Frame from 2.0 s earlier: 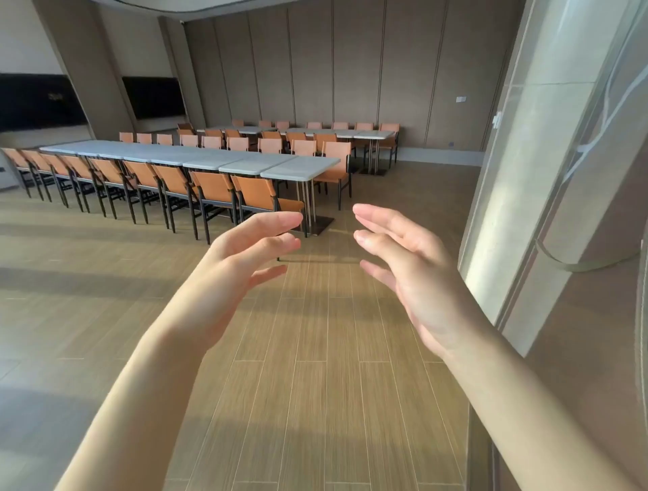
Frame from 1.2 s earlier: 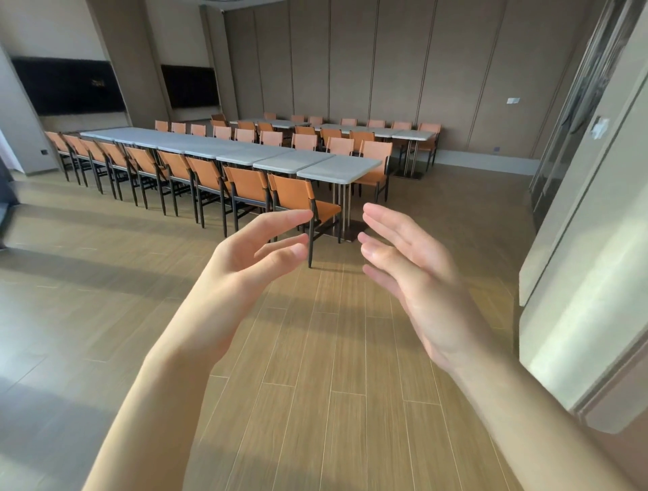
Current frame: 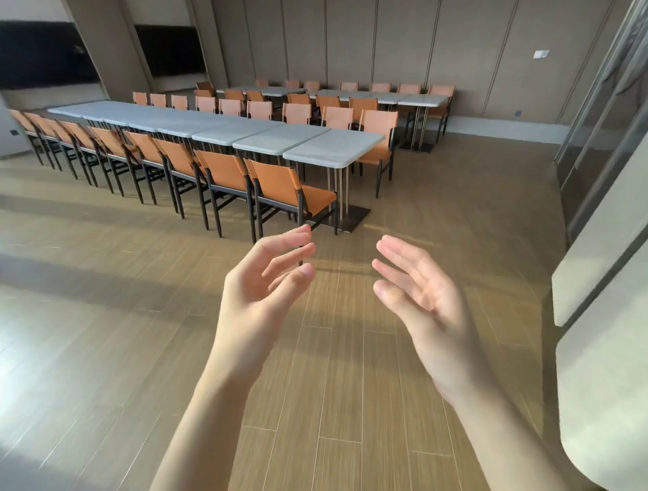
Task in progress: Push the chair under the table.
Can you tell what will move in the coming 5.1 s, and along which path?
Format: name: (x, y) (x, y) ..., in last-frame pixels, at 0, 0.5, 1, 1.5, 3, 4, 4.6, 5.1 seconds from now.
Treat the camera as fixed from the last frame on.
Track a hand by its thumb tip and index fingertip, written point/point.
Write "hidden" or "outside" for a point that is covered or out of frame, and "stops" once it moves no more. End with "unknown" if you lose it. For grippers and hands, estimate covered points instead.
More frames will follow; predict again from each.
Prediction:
left hand: (315, 267)/(310, 241) (282, 203)/(282, 186) (230, 160)/(233, 152) (235, 154)/(238, 151) (263, 125)/(264, 126) (282, 152)/(282, 154) (273, 166)/(273, 170) (255, 166)/(254, 167)
right hand: (379, 286)/(382, 239) (324, 209)/(327, 185) (266, 162)/(266, 147) (268, 154)/(266, 146) (273, 125)/(270, 124) (296, 158)/(296, 160) (291, 167)/(293, 172) (292, 178)/(292, 177)

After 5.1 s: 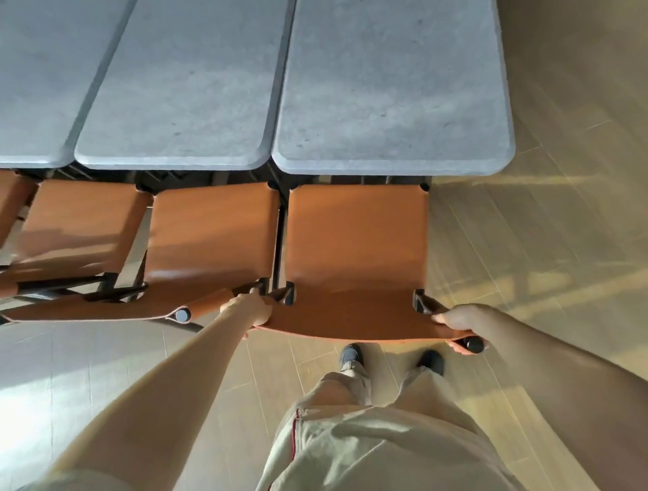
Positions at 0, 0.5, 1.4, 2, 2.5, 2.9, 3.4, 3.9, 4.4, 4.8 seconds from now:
orange chair with black frame: (354, 275) (357, 284) (361, 259) stops
left hand: (264, 302)/(252, 291) (263, 329)/(258, 319) (338, 194)/(357, 155) (343, 177)/(347, 130) (346, 172)/(354, 125) (342, 158)/(355, 116) (342, 155)/(354, 110) (343, 158)/(353, 112) (351, 124)/(341, 95) (345, 120)/(337, 100)
right hand: (433, 318)/(453, 341) (444, 333)/(460, 339) (450, 211)/(458, 176) (400, 181)/(411, 125) (394, 176)/(409, 121) (395, 165)/(408, 113) (392, 161)/(406, 109) (393, 161)/(408, 106) (398, 135)/(407, 102) (399, 133)/(407, 107)

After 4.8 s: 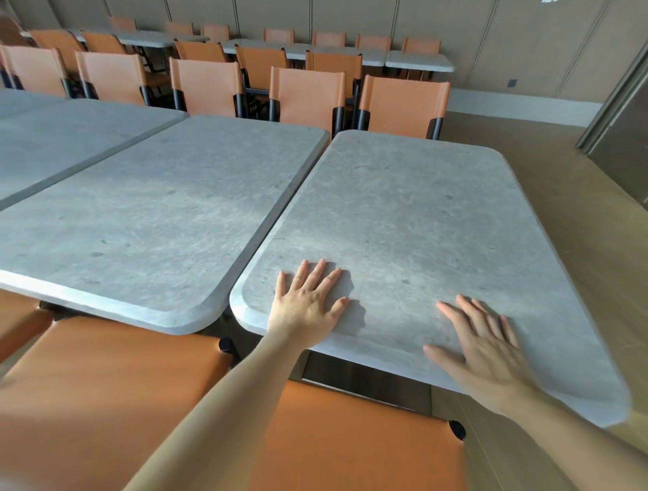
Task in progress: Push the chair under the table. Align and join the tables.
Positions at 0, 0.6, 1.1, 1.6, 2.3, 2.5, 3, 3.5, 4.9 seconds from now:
left hand: (345, 294)/(338, 264) (389, 294)/(334, 272) (504, 260)/(484, 237) (504, 270)/(479, 249) (534, 226)/(510, 228) (622, 143)/(601, 131) outside outside (490, 39)/(492, 37)
right hand: (434, 343)/(442, 298) (453, 334)/(444, 299) (520, 325)/(532, 289) (548, 285)/(525, 260) (641, 178)/(609, 162) outside outside outside (497, 29)/(494, 27)

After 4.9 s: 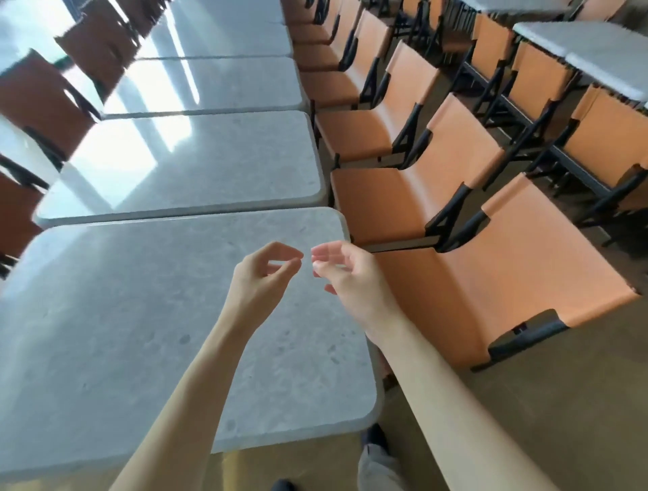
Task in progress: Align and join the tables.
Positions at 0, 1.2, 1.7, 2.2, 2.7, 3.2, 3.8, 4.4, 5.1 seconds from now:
grey stone-top table: (187, 329) (187, 329) (187, 329) (214, 290) (215, 290) (213, 285) (213, 300) (216, 301) (224, 298)
left hand: (297, 259)/(304, 260) (421, 473)/(406, 461) (396, 393)/(357, 388) (374, 394)/(330, 379) (364, 403)/(335, 373) (371, 405)/(337, 371) (388, 388)/(357, 360) (377, 364)/(351, 357) (354, 471)/(306, 415)
right hand: (314, 258)/(309, 251) (435, 435)/(401, 424) (377, 356)/(335, 352) (366, 353)/(329, 352) (359, 339)/(331, 348) (357, 343)/(334, 350) (373, 333)/(354, 338) (381, 347)/(344, 342) (329, 376)/(315, 344)

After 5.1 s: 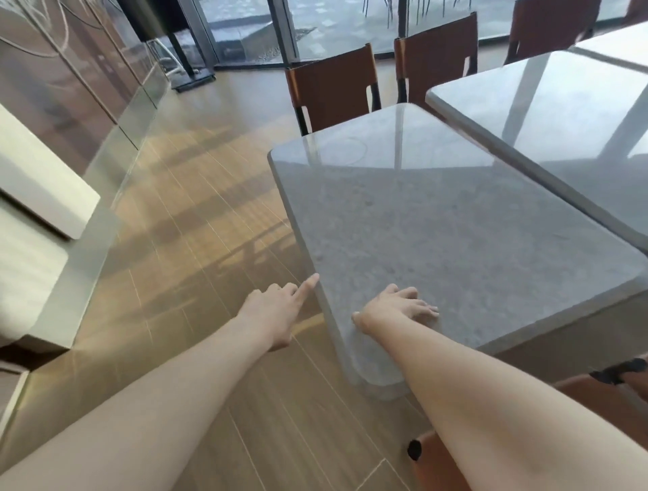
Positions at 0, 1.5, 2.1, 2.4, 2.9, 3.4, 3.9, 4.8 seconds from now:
grey stone-top table: (430, 228) (385, 204) (363, 189) (358, 187) (351, 190) (349, 190) (346, 185) (344, 177)
left hand: (284, 323)/(316, 266) (290, 229)/(328, 203) (290, 224)/(323, 198) (292, 228)/(324, 201) (285, 224)/(323, 201) (289, 224)/(325, 203) (290, 220)/(326, 199) (294, 209)/(329, 188)
right hand: (368, 308)/(399, 292) (334, 265)/(364, 257) (317, 239)/(353, 224) (305, 236)/(339, 224) (291, 242)/(338, 223) (294, 241)/(338, 223) (296, 236)/(338, 218) (291, 221)/(338, 207)

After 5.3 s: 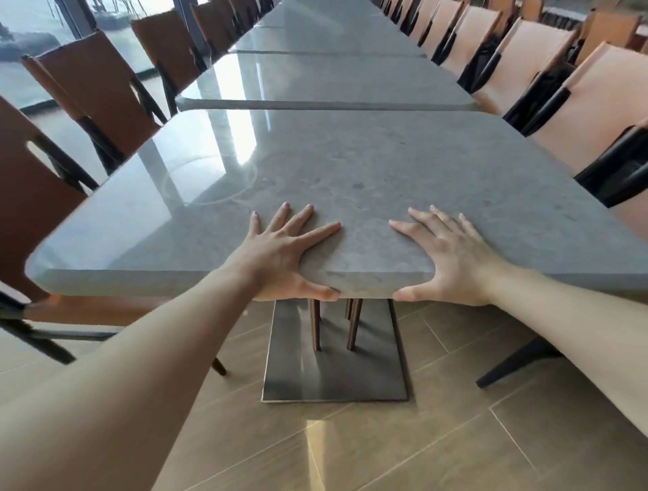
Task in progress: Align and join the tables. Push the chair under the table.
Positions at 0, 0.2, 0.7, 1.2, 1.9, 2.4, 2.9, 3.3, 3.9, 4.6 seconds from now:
grey stone-top table: (339, 187) (349, 181) (357, 159) (343, 226) stops
left hand: (337, 295)/(337, 217) (339, 292)/(338, 217) (353, 248)/(343, 230) outside unknown
right hand: (395, 293)/(393, 220) (394, 294)/(393, 218) (395, 258)/(391, 216) outside unknown

